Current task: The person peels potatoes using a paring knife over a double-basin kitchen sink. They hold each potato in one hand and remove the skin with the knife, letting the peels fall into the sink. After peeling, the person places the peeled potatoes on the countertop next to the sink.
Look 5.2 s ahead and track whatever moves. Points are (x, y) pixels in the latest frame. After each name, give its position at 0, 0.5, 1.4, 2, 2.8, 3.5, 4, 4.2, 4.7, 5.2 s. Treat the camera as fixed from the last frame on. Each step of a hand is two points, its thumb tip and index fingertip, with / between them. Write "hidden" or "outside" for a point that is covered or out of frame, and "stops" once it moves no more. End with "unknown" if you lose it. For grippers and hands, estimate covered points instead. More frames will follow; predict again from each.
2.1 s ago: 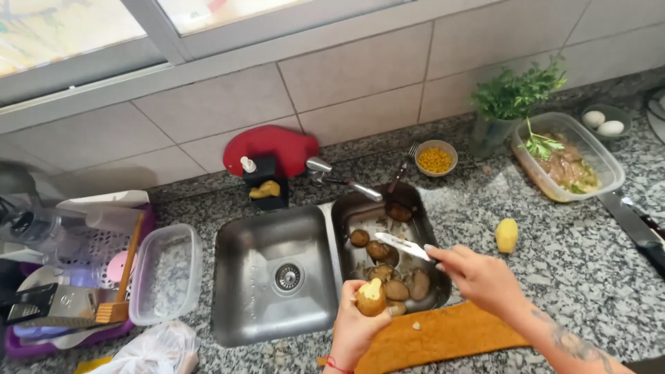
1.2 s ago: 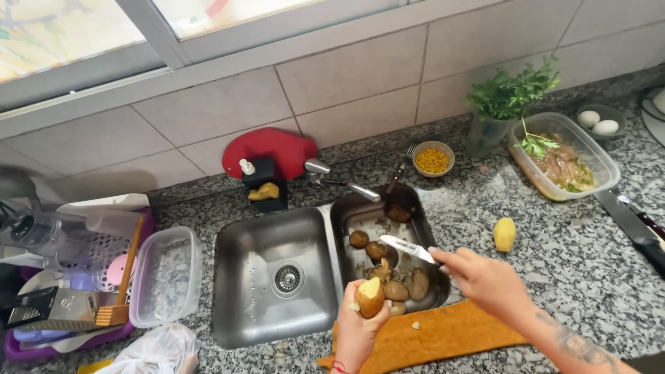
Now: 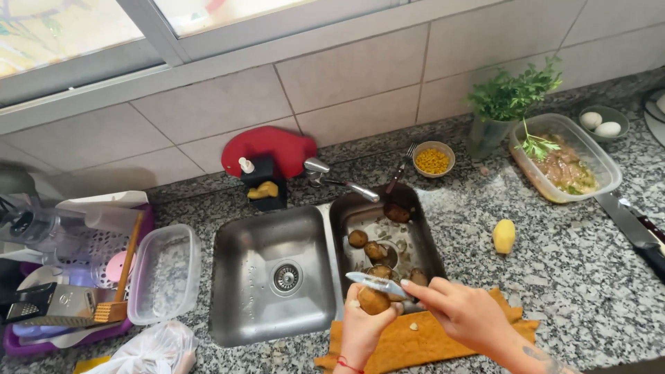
partly peeled potato: (373, 299) (371, 302) (367, 292) (366, 302) (374, 308) (388, 302) (372, 287) (360, 293) (370, 292) (370, 306)
black-handled peeling knife: (392, 288) (399, 271) (394, 276) (389, 288) (392, 298) (401, 281) (403, 277) (384, 279) (385, 307) (389, 300)
left hand: (399, 304)/(377, 292) (393, 313)/(373, 302) (382, 300)/(375, 292) (383, 312)/(374, 295) (392, 327)/(394, 316) (405, 323)/(391, 285) (382, 312)/(364, 258) (382, 303)/(360, 273) (393, 314)/(386, 278) (393, 322)/(382, 279)
right hand: (428, 303)/(406, 284) (431, 288)/(412, 270) (429, 292)/(410, 271) (431, 301)/(403, 284) (431, 309)/(407, 292) (402, 287)/(394, 281) (389, 305)/(392, 287) (408, 296)/(394, 281) (418, 319)/(396, 299) (422, 315)/(400, 293)

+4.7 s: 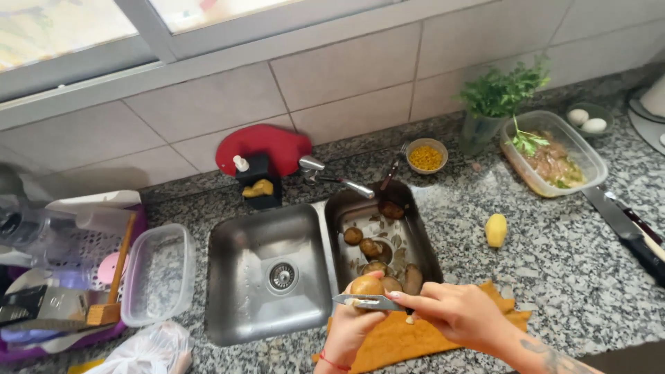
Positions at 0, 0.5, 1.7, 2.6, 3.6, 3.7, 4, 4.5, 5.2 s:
partly peeled potato: (367, 289) (367, 302) (363, 300) (374, 291) (371, 297) stops
black-handled peeling knife: (382, 302) (385, 296) (394, 271) (383, 267) (394, 294) (411, 260) (409, 272) (396, 290) (415, 256)
left hand: (390, 309)/(382, 275) (389, 318)/(378, 276) (389, 323)/(381, 280) (387, 301)/(378, 272) (391, 306)/(368, 292) (390, 304)/(365, 293) (389, 305)/(367, 294) (400, 309)/(371, 272) (391, 305)/(373, 289)
right hand: (415, 314)/(392, 295) (418, 310)/(397, 289) (434, 282)/(407, 270) (390, 292)/(386, 272) (429, 310)/(409, 286) (442, 286)/(419, 267) (437, 288)/(422, 271) (429, 303)/(411, 281) (443, 275)/(431, 253)

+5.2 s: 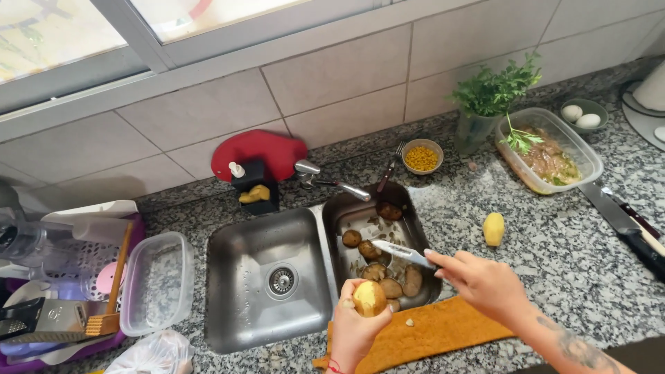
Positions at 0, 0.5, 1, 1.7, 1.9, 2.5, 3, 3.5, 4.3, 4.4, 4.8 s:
partly peeled potato: (369, 298) (369, 299) (363, 290) (364, 301) (363, 297) (371, 304) (381, 308) (372, 302) (375, 303) (379, 301) (377, 292)
black-handled peeling knife: (414, 257) (402, 277) (388, 304) (396, 275) (388, 298) (407, 268) (385, 299) (409, 270) (402, 265) (398, 260) (391, 279)
left hand: (391, 307)/(372, 291) (391, 309)/(372, 290) (383, 311)/(370, 277) (382, 328)/(370, 287) (379, 327)/(373, 284) (390, 336)/(379, 269) (398, 326)/(386, 294) (390, 319)/(381, 295) (393, 324)/(387, 299) (396, 320)/(382, 291) (395, 299)/(390, 275)
right hand: (442, 275)/(430, 253) (432, 287)/(414, 272) (423, 320)/(404, 291) (437, 286)/(405, 272) (421, 309)/(399, 287) (434, 280)/(417, 264) (417, 310)/(397, 289) (439, 286)/(424, 265) (428, 273)/(411, 259) (427, 271)/(410, 257) (423, 297)/(406, 273)

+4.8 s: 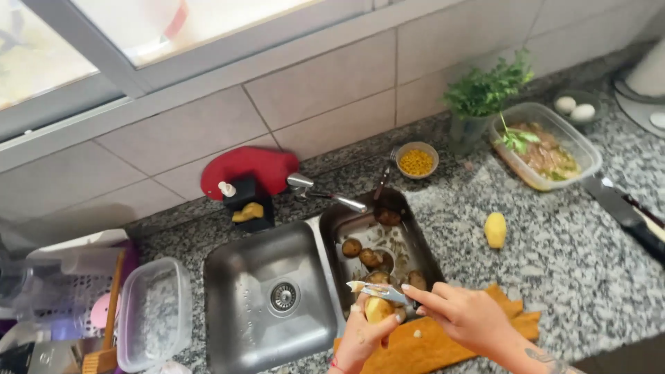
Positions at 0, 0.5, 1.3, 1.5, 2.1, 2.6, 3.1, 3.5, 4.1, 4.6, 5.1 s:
partly peeled potato: (379, 310) (359, 314) (369, 310) (358, 303) (360, 307) (366, 310) (365, 307) (368, 311) (382, 321) (372, 309) (367, 316)
black-handled peeling knife: (393, 294) (375, 323) (394, 286) (387, 293) (377, 322) (391, 294) (399, 280) (399, 285) (372, 293) (389, 327) (404, 286)
left hand: (398, 316)/(391, 289) (372, 333)/(370, 318) (385, 328)/(381, 288) (380, 314)/(376, 287) (377, 329)/(369, 295) (383, 327)/(381, 300) (380, 332)/(382, 297) (383, 334)/(386, 295) (398, 334)/(387, 310) (387, 334)/(383, 299) (388, 340)/(386, 302)
right hand: (427, 310)/(407, 286) (407, 339)/(390, 316) (417, 297)/(403, 282) (419, 309)/(402, 289) (406, 338)/(390, 312) (421, 312)/(406, 287) (429, 299)/(414, 279) (423, 298)/(409, 282) (392, 309)/(378, 294) (417, 342)/(399, 316) (431, 303)/(419, 279)

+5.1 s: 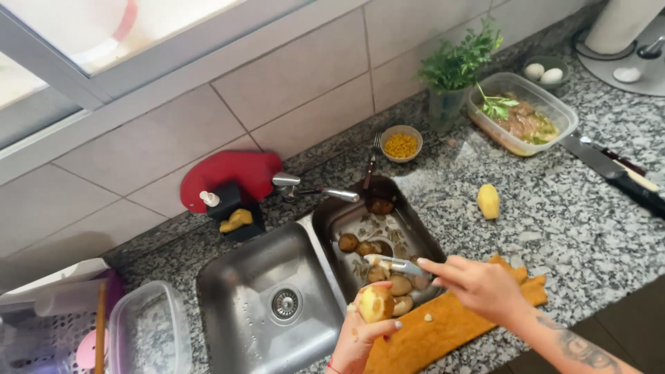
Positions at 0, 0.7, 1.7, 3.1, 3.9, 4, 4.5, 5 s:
partly peeled potato: (375, 304) (376, 304) (371, 301) (370, 304) (367, 304) (369, 304) (362, 301) (358, 305)
black-handled peeling knife: (408, 268) (399, 283) (387, 287) (390, 292) (387, 299) (403, 276) (382, 298) (404, 268)
left hand: (401, 325)/(393, 287) (402, 323)/(394, 291) (392, 305)/(378, 284) (392, 314)/(380, 291) (388, 318)/(379, 299) (387, 321)/(371, 291) (391, 309)/(380, 300) (373, 316)/(361, 303)
right hand: (438, 281)/(423, 259) (428, 292)/(412, 275) (418, 299)/(401, 278) (422, 303)/(404, 284) (419, 306)/(398, 289) (427, 286)/(413, 269) (413, 308)/(394, 285) (429, 279)/(414, 262)

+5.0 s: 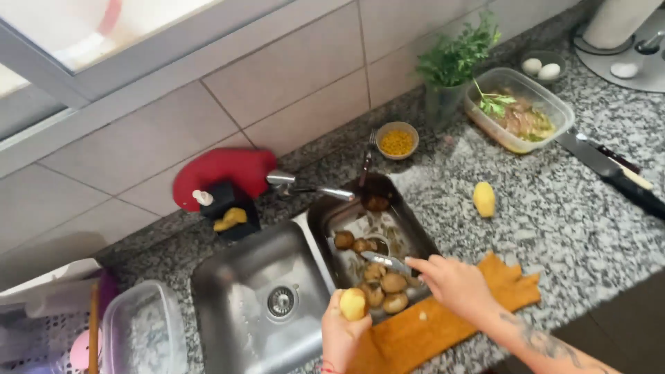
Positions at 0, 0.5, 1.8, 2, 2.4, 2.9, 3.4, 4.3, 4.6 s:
partly peeled potato: (353, 304) (355, 300) (350, 301) (357, 304) (372, 301) (370, 301) (355, 298) (356, 301) (362, 298)
black-handled peeling knife: (399, 267) (383, 273) (380, 290) (401, 261) (385, 277) (371, 271) (376, 306) (376, 291) (375, 278)
left hand: (368, 315)/(356, 302) (378, 302)/(358, 292) (380, 304)/(372, 288) (383, 310)/(363, 294) (357, 285)/(381, 290) (391, 314)/(373, 277) (375, 311)/(360, 286) (381, 310)/(364, 286) (383, 307)/(366, 280)
right hand: (424, 278)/(409, 260) (419, 292)/(400, 269) (413, 300)/(391, 281) (428, 270)/(411, 257) (382, 293)/(374, 278) (383, 292)/(384, 279) (408, 314)/(386, 294) (409, 299)/(389, 286) (404, 288)/(387, 274)

